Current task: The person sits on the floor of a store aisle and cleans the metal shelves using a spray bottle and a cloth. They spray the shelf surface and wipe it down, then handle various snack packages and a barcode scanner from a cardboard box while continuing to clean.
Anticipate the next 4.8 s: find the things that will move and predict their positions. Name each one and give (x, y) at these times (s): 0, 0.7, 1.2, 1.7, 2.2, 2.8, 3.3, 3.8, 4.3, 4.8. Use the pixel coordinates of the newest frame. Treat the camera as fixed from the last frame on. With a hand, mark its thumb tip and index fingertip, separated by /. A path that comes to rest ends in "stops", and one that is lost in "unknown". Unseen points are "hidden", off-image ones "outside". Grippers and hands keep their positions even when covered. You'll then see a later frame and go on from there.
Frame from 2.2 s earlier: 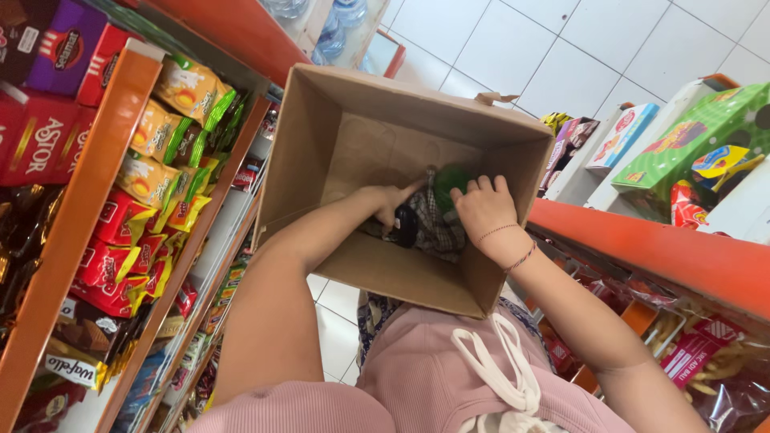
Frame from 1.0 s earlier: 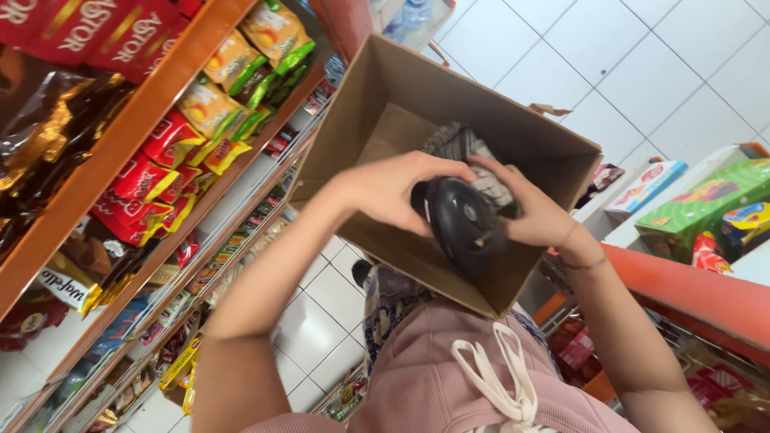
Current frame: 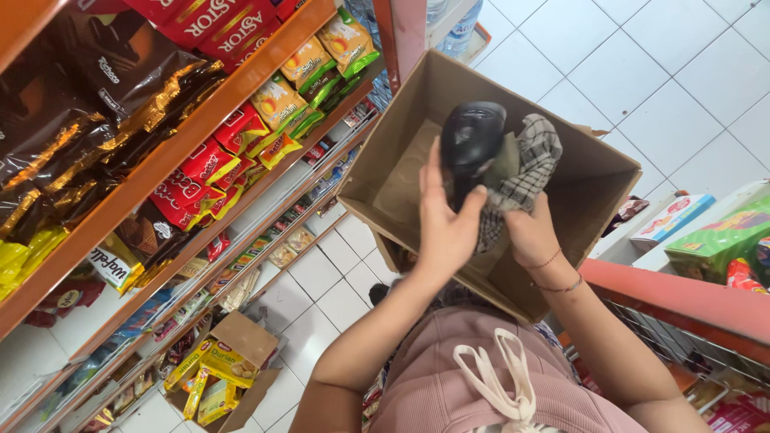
empty cardboard box: (481, 186) (514, 180) (455, 202) (341, 272) (280, 339) (168, 417) outside outside outside outside
black barcode scanner: (469, 147) (532, 179) (479, 211) (340, 303) (244, 377) (141, 422) (142, 410) outside outside outside
checkered cloth: (520, 174) (495, 181) (431, 217) (307, 307) (226, 382) outside (162, 427) outside outside outside
left hand: (477, 191)/(437, 138) (432, 231)/(410, 252) (370, 259)/(373, 280) (277, 370)/(292, 391) outside outside outside outside outside outside
right hand: (494, 203)/(495, 170) (522, 220)/(529, 182) (473, 264)/(479, 215) (351, 353)/(345, 298) (257, 418)/(252, 372) outside/(158, 419) (166, 415)/(146, 399) outside/(138, 426) outside outside

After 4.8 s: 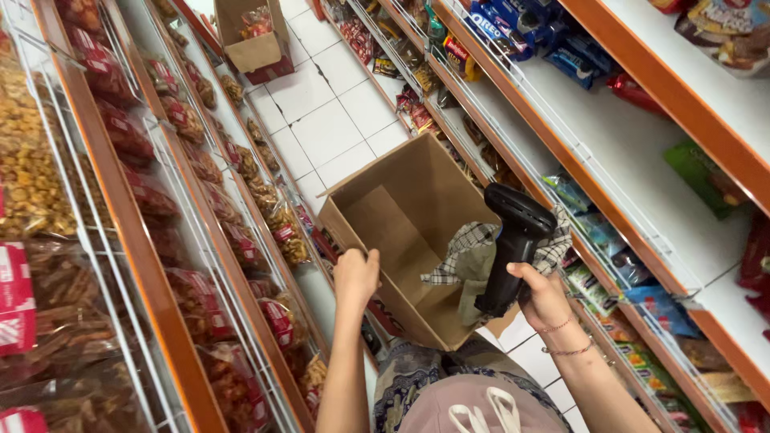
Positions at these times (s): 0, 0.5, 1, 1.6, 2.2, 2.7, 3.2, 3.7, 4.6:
empty cardboard box: (415, 235) (409, 211) (407, 196) (392, 185) (363, 194) stops
black barcode scanner: (515, 244) (516, 207) (518, 179) (482, 172) (460, 232) (501, 374) outside outside outside
checkered cloth: (476, 259) (477, 227) (476, 195) (451, 181) (485, 248) (476, 343) outside outside outside
left hand: (374, 247)/(371, 272) (373, 204)/(370, 229) (380, 188)/(374, 201) (370, 169)/(363, 175) (432, 227)/(447, 208) (446, 345)/(486, 327) outside outside outside
right hand: (513, 268)/(514, 246) (514, 232)/(514, 208) (510, 198)/(511, 187) (471, 190)/(481, 176) (446, 253)/(458, 239) (478, 393)/(500, 370) outside outside outside

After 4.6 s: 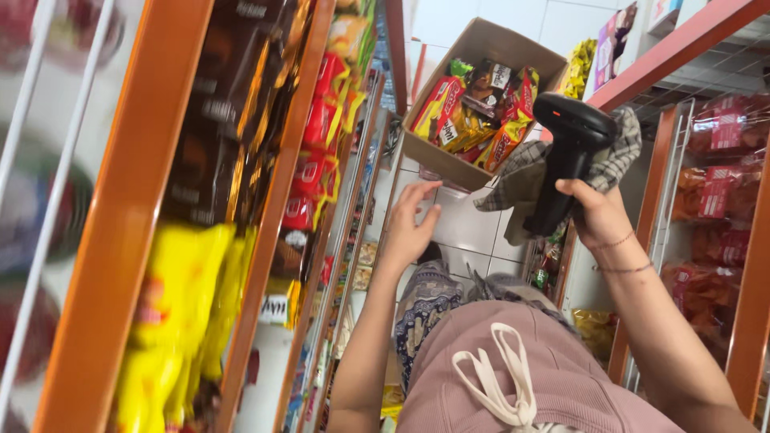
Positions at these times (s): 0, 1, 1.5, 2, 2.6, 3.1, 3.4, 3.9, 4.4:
black barcode scanner: (568, 156) (462, 212) (453, 217) stops
checkered cloth: (529, 174) (452, 44) (398, 270) stops
green spray bottle: hidden outside (443, 1) (368, 284) stops
cardboard box of assorted snacks: (481, 106) (451, 42) (436, 26) (433, 41) (392, 123) (369, 217) (360, 274) (332, 359) (306, 387)
left hand: (438, 210)/(439, 184) (435, 88)/(414, 82) (411, 100)/(404, 112) (407, 103)/(407, 113) (389, 188)/(394, 196) (379, 279)/(386, 284) (379, 331)/(387, 333) (356, 410)/(361, 409) outside/(331, 432)
right hand: (562, 186)/(568, 153) (468, 57)/(457, 28) (459, 7)/outside (483, 10)/(481, 7) (432, 72)/(436, 67) (389, 155)/(392, 149) (368, 206)/(368, 200) (336, 285)/(336, 276) (316, 318)/(317, 311)

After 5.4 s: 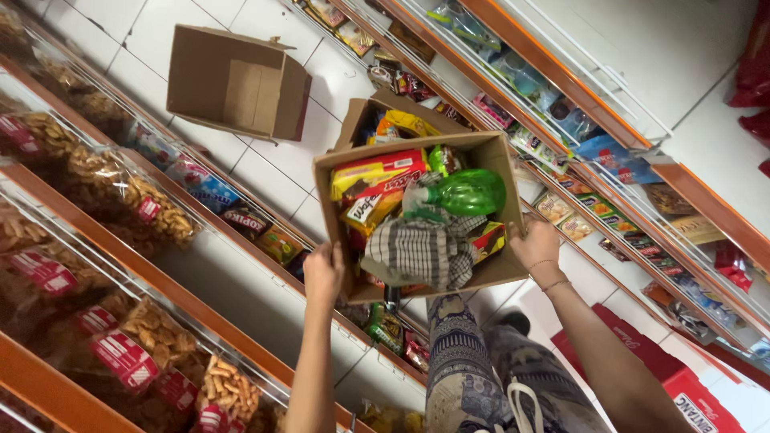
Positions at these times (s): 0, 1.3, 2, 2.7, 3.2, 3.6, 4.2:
cardboard box of assorted snacks: (421, 219) (476, 303) (459, 302) (467, 329) stops
red Bintang crate: (656, 379) (656, 379) (656, 379) (656, 379) (656, 379) (656, 379) outside
left hand: (337, 243)/(333, 255) (427, 342)/(427, 348) (418, 336)/(417, 343) (470, 337)/(458, 324) outside/(638, 423) outside outside
right hand: (511, 225)/(518, 227) (540, 285)/(544, 276) (515, 287)/(514, 281) (576, 326)/(571, 314) outside outside outside

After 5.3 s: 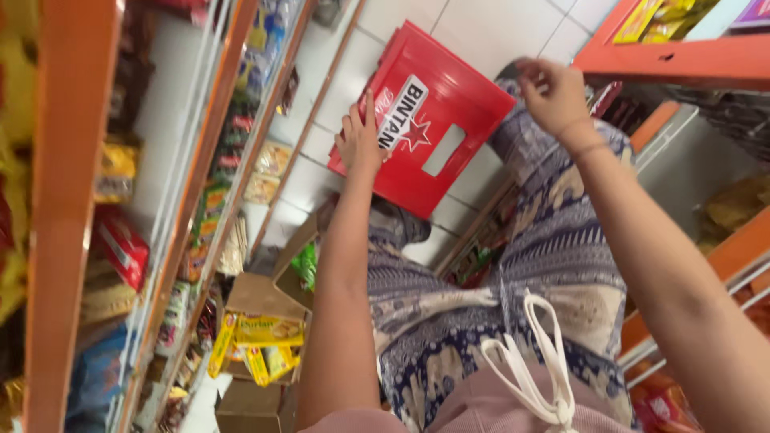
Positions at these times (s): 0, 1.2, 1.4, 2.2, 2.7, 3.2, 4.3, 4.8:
red Bintang crate: (421, 120) (357, 227) (350, 237) (347, 258) (343, 267) (303, 392) stops
left hand: (391, 158)/(368, 90) (332, 283)/(301, 280) (325, 287)/(299, 284) (308, 277)/(306, 273) (314, 287)/(301, 275) (335, 276)/(322, 279) (315, 298)/(316, 294) (294, 345)/(299, 351)
right hand: (524, 79)/(521, 68) (372, 137)/(345, 119) (376, 145)/(361, 121) (409, 168)/(406, 140) (400, 162)/(394, 138) (287, 203)/(281, 195) (323, 258)/(311, 254) (342, 250)/(339, 251)

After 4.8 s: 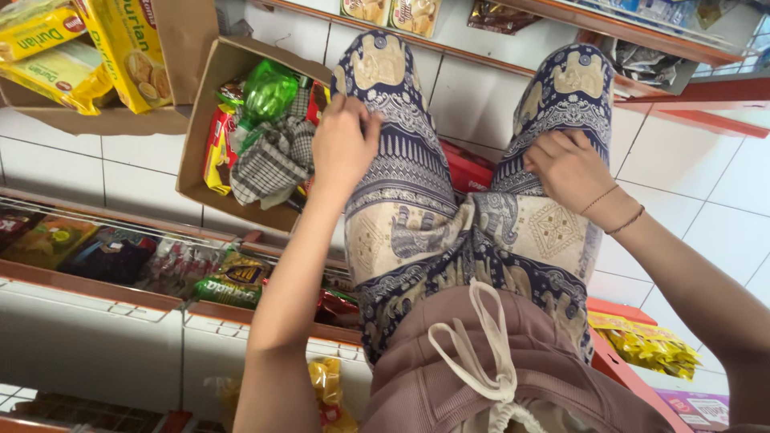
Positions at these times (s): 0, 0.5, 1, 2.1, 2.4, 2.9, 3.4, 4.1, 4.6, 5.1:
cardboard box of assorted snacks: (255, 135) (255, 135) (255, 135) (255, 135) (255, 135) (255, 135) (255, 135) (282, 122) (291, 130) (292, 131)
left hand: (380, 115)/(362, 121) (379, 122)/(353, 127) (417, 167)/(416, 138) (391, 183)/(350, 185) (373, 204)/(367, 208) (357, 237)/(348, 240) (398, 196)/(394, 203) (260, 184)/(254, 196) (279, 188)/(289, 198) (279, 189)/(284, 199)
right hand: (533, 167)/(532, 164) (543, 218)/(544, 206) (583, 296)/(574, 288) (536, 286)/(522, 278) (506, 284)/(503, 269) (430, 290)/(419, 287) (416, 258)/(413, 252) (365, 80)/(371, 75) (354, 80)/(368, 60) (355, 70)/(367, 69)

